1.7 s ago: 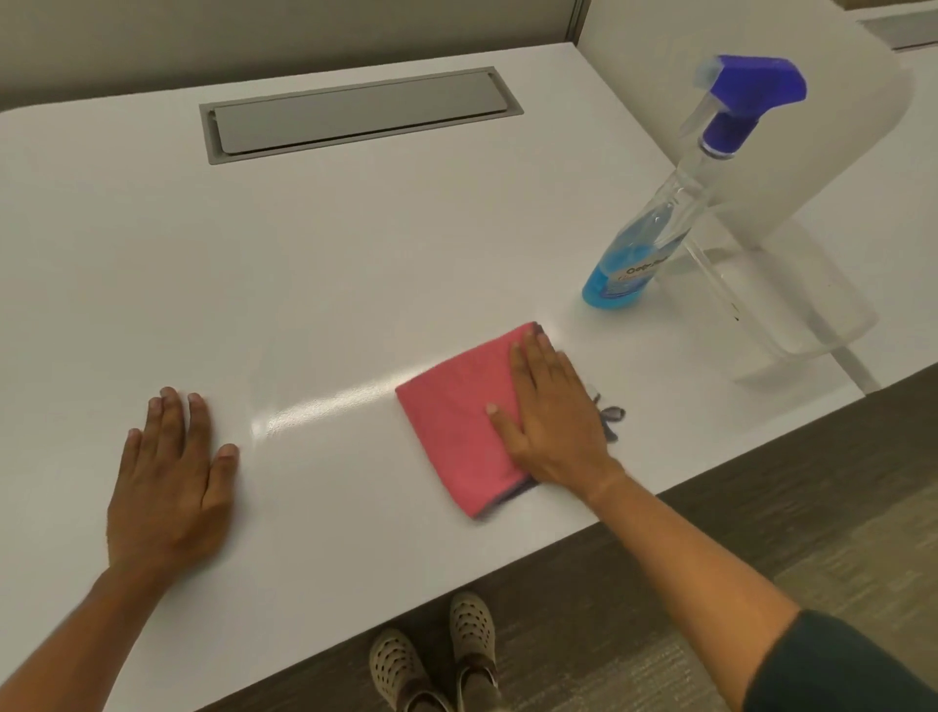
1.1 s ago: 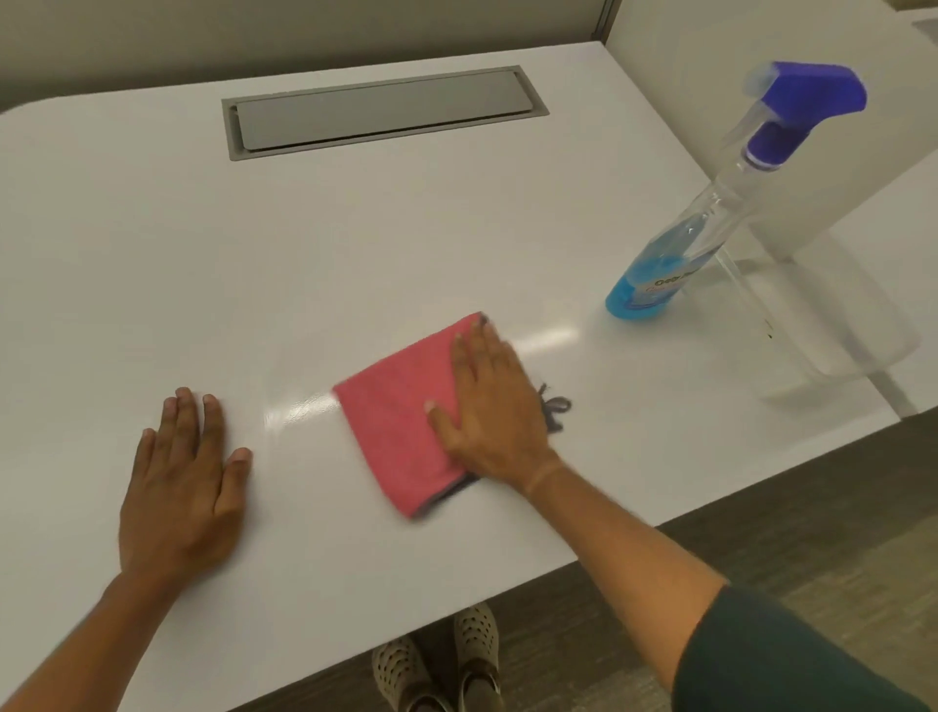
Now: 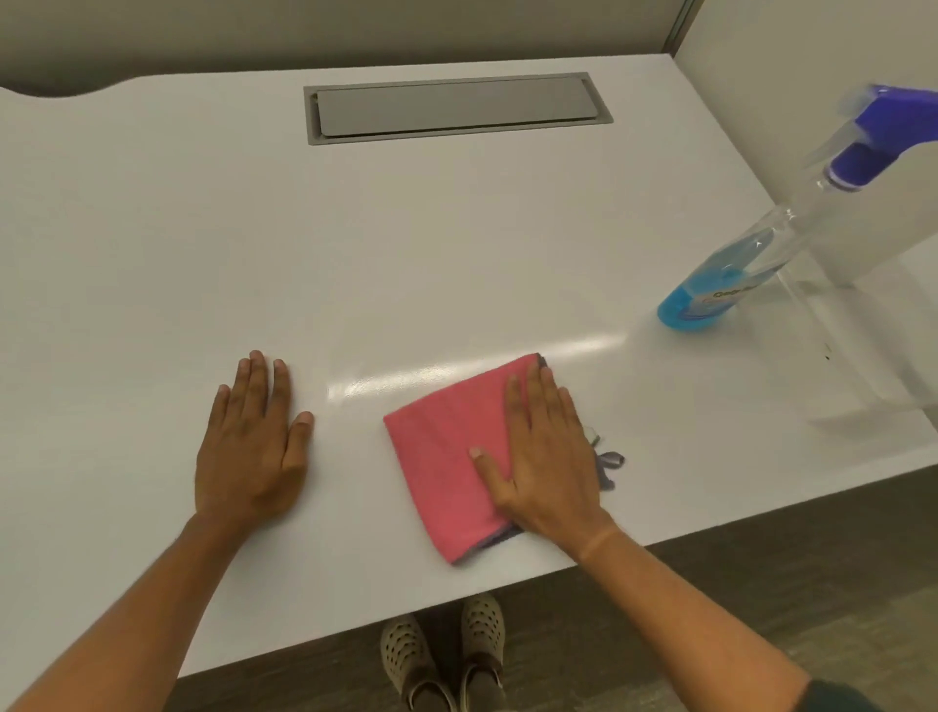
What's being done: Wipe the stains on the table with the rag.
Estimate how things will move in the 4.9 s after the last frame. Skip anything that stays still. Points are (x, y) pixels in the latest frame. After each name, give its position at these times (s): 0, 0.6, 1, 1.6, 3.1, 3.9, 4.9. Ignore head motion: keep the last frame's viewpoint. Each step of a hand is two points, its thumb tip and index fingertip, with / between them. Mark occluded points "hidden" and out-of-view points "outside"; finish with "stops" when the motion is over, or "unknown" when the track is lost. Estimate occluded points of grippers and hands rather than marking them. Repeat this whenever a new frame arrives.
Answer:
pink cleaning rag: (487, 455) (510, 430) (465, 335) (408, 392) (695, 452) (620, 462) (469, 413)
right hand: (481, 448)/(525, 376) (447, 424)/(468, 360) (397, 342)/(416, 291) (346, 402)/(358, 344) (630, 417)/(682, 382) (549, 435)/(604, 389) (436, 405)/(477, 339)

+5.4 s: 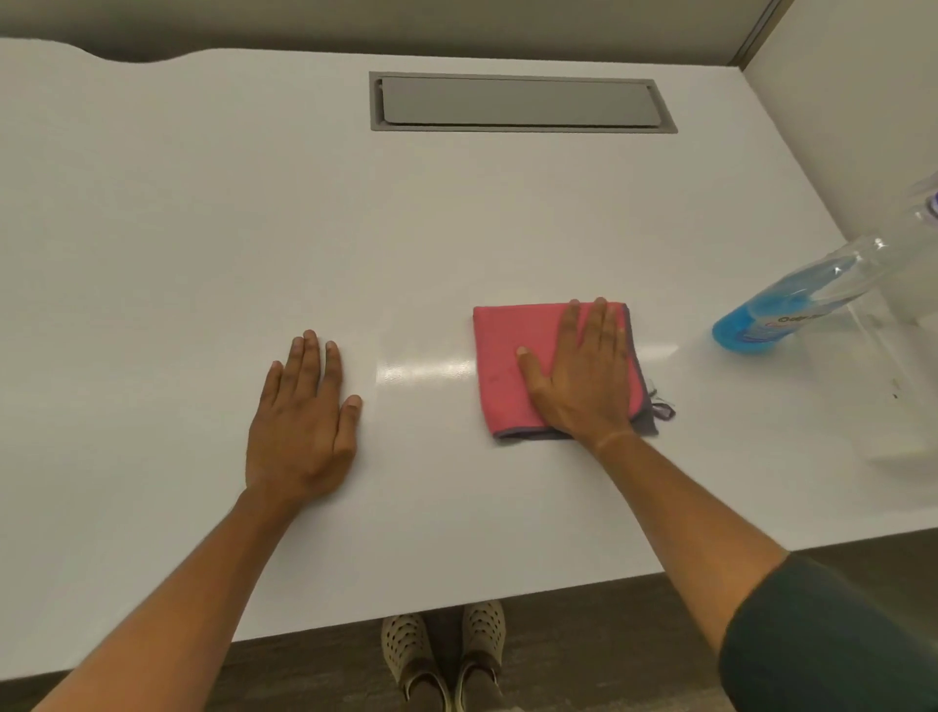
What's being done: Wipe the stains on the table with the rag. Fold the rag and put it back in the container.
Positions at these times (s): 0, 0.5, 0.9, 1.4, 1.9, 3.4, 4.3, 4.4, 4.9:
pink cleaning rag: (560, 370) (467, 428) (468, 431) (471, 431) (472, 431) (496, 375) (556, 420) (548, 415) (509, 400)
left hand: (348, 395)/(324, 343) (347, 397)/(322, 343) (341, 406)/(322, 369) (382, 428)/(378, 428) (409, 427)/(385, 431) (399, 375)/(389, 335) (410, 385)/(405, 352) (437, 401)/(426, 338) (408, 395)/(395, 355)
right hand: (519, 347)/(575, 306) (429, 410)/(488, 348) (476, 407)/(520, 354) (549, 415)/(561, 414) (525, 417)/(551, 407) (588, 372)/(580, 323) (584, 357)/(580, 349) (581, 350)/(576, 343) (573, 354)/(568, 342)

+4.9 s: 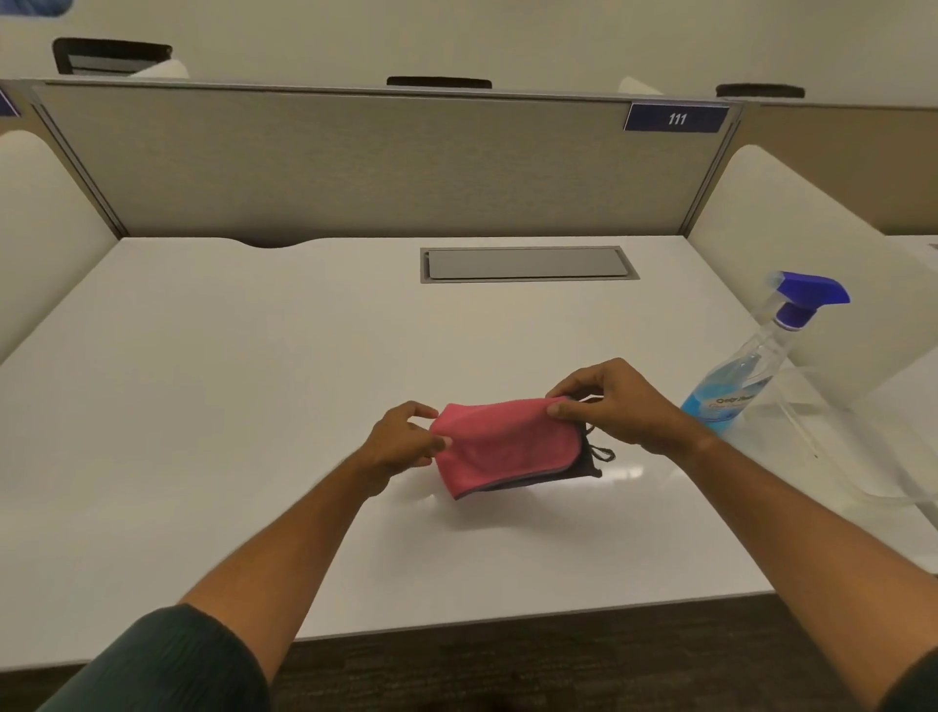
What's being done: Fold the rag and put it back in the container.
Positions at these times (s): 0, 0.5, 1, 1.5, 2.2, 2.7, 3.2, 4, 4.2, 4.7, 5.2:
pink cleaning rag: (513, 445) (500, 432) (497, 424) (499, 433) (508, 438) (533, 443) (650, 469) (917, 495) (918, 473) (911, 438) (921, 432)
left hand: (445, 445)/(436, 421) (433, 419)/(430, 402) (434, 412)/(427, 392) (438, 410)/(428, 399) (433, 409)/(433, 399) (459, 410)/(458, 400) (570, 425)/(566, 412) (841, 450)/(835, 439) (852, 432)/(842, 421) (857, 409)/(855, 401) (881, 416)/(878, 405)
right hand: (549, 407)/(547, 401) (558, 413)/(556, 407) (558, 416)/(559, 399) (559, 416)/(565, 408) (573, 413)/(566, 398) (604, 420)/(600, 404) (730, 455)/(722, 436) outside outside outside outside

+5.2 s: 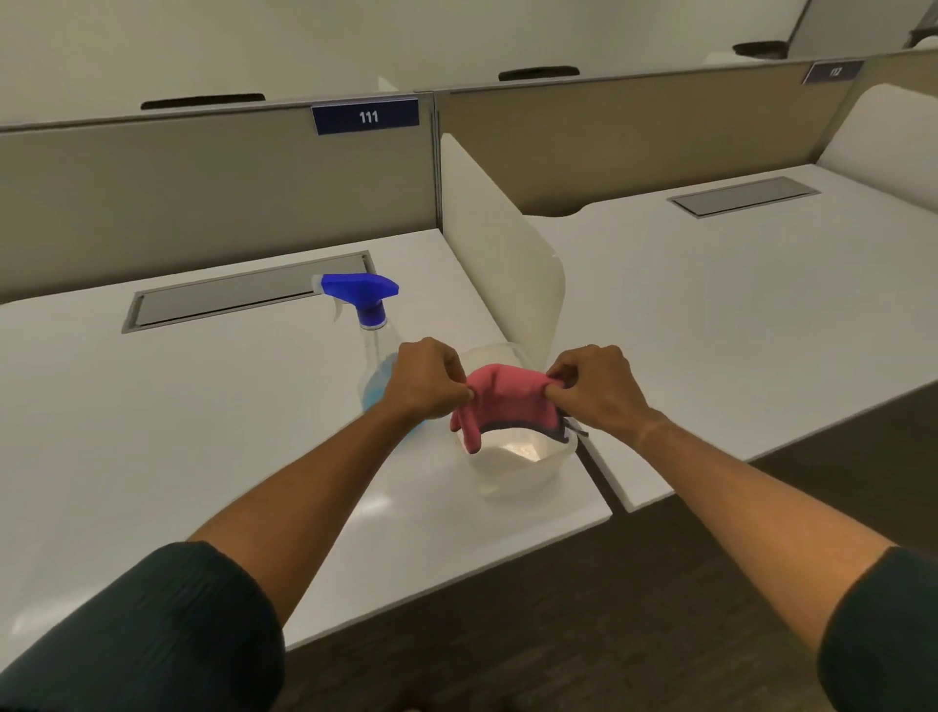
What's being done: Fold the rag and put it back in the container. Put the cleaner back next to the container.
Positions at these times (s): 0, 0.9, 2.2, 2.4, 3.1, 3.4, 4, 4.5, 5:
pink cleaning rag: (510, 402) (518, 414) (513, 396) (507, 386) (495, 374) (493, 372) (487, 377) stops
left hand: (471, 395)/(464, 386) (456, 413)/(460, 401) (471, 389)/(464, 382) (465, 382)/(459, 377) (460, 379)/(451, 374) (462, 379)/(452, 374) (498, 395)/(461, 336) (458, 428)/(424, 353) (382, 402)/(350, 368)
right hand: (548, 385)/(547, 378) (571, 398)/(549, 381) (547, 381)/(537, 374) (537, 371)/(531, 366) (530, 363)/(524, 367) (528, 365)/(525, 371) (489, 385)/(511, 329) (455, 392)/(483, 324) (409, 388)/(426, 341)

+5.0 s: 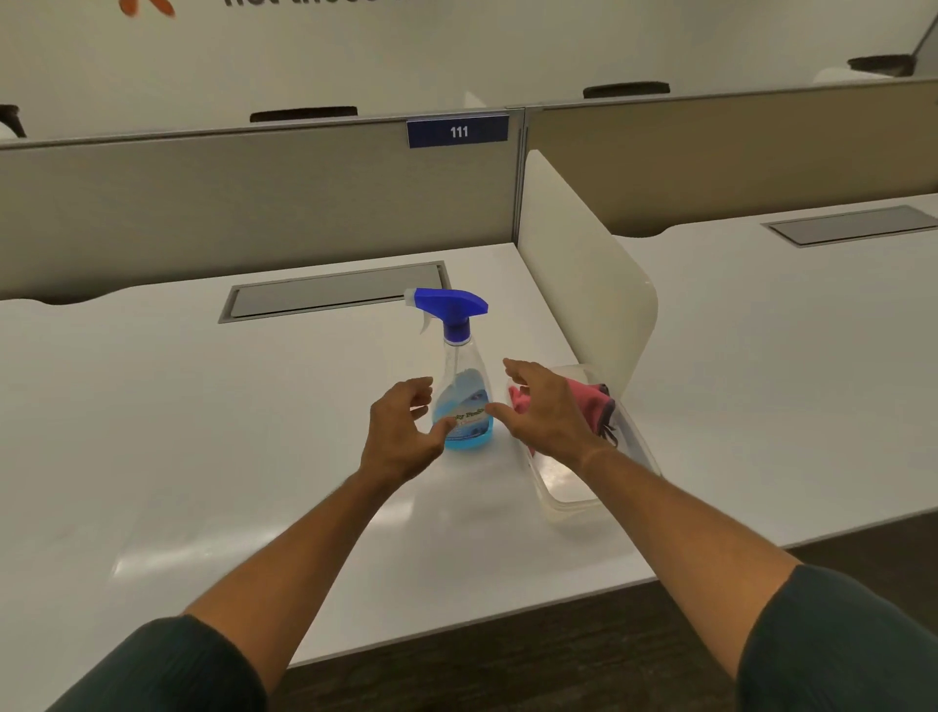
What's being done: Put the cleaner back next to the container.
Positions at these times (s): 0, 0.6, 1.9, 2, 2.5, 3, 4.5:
spray bottle with blue nozzle: (462, 379) (461, 378) (509, 352) (534, 348) (603, 401) (604, 439) (605, 452)
left hand: (457, 418)/(428, 380) (446, 403)/(435, 385) (492, 383)/(481, 360) (514, 383)/(500, 359) (584, 444)/(568, 412) (584, 475)/(573, 444) (552, 506)/(497, 413)
right hand: (485, 407)/(504, 360) (467, 392)/(479, 368) (521, 366)/(535, 340) (545, 367)/(558, 341) (615, 422)/(622, 395) (613, 452)/(619, 425) (579, 503)/(636, 428)

